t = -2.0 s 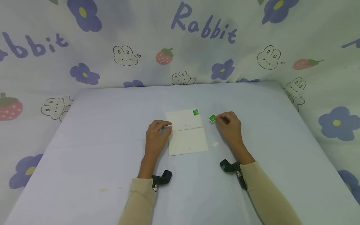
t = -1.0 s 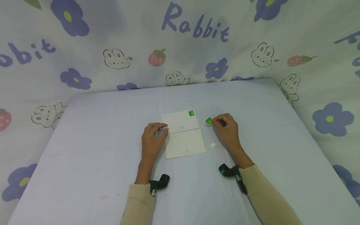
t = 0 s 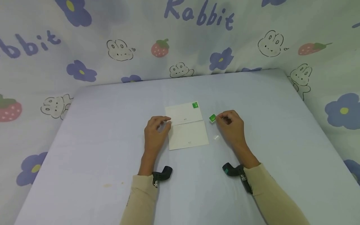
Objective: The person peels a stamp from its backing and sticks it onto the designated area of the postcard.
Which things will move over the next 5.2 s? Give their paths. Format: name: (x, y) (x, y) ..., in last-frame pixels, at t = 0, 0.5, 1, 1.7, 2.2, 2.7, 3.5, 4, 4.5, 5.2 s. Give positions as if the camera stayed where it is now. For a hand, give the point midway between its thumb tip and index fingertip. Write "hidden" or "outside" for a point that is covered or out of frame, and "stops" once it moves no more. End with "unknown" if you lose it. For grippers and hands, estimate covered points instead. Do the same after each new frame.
green postage stamp: (213, 118) (213, 120) (213, 121) (210, 125) (205, 128) (203, 129) (199, 130) stops
left hand: (164, 121) (164, 122) (167, 123) (168, 124) (171, 124) (182, 129) (192, 133) (190, 132) (189, 132) (189, 135)
right hand: (212, 118) (212, 120) (212, 121) (209, 125) (205, 129) (203, 130) (197, 133) stops

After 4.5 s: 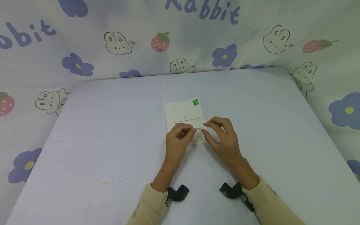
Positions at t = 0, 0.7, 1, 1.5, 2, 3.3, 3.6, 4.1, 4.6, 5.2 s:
clear stamp backing film: hidden hidden (204, 129) (214, 121) (217, 118) hidden hidden hidden hidden hidden
left hand: (189, 130) (190, 133) (191, 133) (189, 132) (188, 132) (192, 132) (192, 130) (191, 131) (185, 126) (167, 126)
right hand: (197, 128) (197, 130) (201, 128) (211, 122) (215, 120) (199, 129) stops

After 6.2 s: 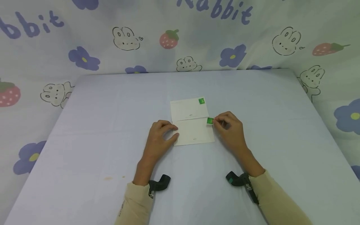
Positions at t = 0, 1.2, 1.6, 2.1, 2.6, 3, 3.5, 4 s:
right hand: (208, 122) (205, 123) (205, 122) (204, 121) (201, 125) (203, 121) (201, 126) (205, 120)

